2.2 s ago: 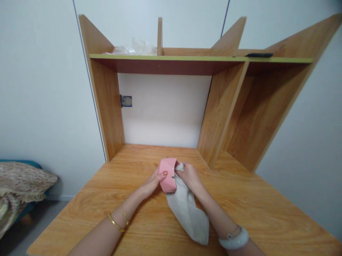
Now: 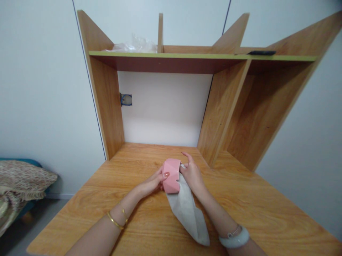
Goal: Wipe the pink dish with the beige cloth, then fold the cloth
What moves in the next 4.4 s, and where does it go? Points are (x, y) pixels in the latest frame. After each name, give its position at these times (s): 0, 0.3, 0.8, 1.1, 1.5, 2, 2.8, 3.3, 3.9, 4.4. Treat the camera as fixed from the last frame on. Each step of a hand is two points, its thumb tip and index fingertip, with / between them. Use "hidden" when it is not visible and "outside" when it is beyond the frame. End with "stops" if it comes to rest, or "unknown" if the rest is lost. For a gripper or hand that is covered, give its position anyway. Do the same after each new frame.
pink faceted dish: hidden (164, 167) (153, 160) (148, 158) (152, 159) (160, 158) (223, 174) stops
beige cloth: (187, 209) (184, 200) (182, 195) (182, 199) stops
right hand: (181, 166)/(181, 154) (176, 165)/(181, 155) (180, 162)/(182, 157) (183, 160)/(181, 158) (165, 155)/(165, 159) (172, 155)/(170, 158) (229, 180)/(229, 176) (227, 178)/(226, 175) (208, 179)/(204, 177) (200, 207)/(204, 212)

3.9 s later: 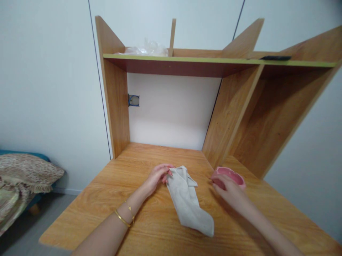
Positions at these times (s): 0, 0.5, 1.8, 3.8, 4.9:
beige cloth: (188, 202) (188, 202) (193, 147) (180, 172) (174, 171)
left hand: (170, 168)/(174, 169) (170, 177)/(175, 174) (164, 131)/(163, 131) (155, 159)/(156, 159) (155, 179)/(157, 181)
right hand: (215, 184)/(210, 181) (205, 212)/(210, 218) (220, 123)/(221, 122) (205, 170)/(206, 173) (197, 161)/(197, 167)

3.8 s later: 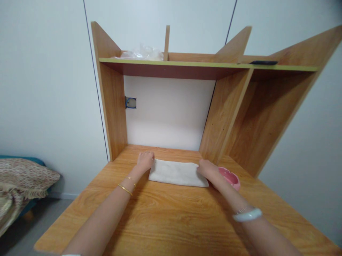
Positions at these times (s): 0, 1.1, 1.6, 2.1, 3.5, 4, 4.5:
beige cloth: (177, 173) (171, 172) (165, 170) (160, 171) hidden (256, 221) (256, 221)
left hand: (152, 160)/(153, 160) (152, 181)/(154, 183) (148, 170)/(146, 176) (149, 170)/(143, 175) (147, 169)/(146, 171) (154, 173)/(151, 180) (155, 176)/(152, 183)
right hand: (201, 170)/(202, 173) (193, 162)/(193, 167) (151, 168)/(154, 169) (155, 166)/(156, 167) unknown

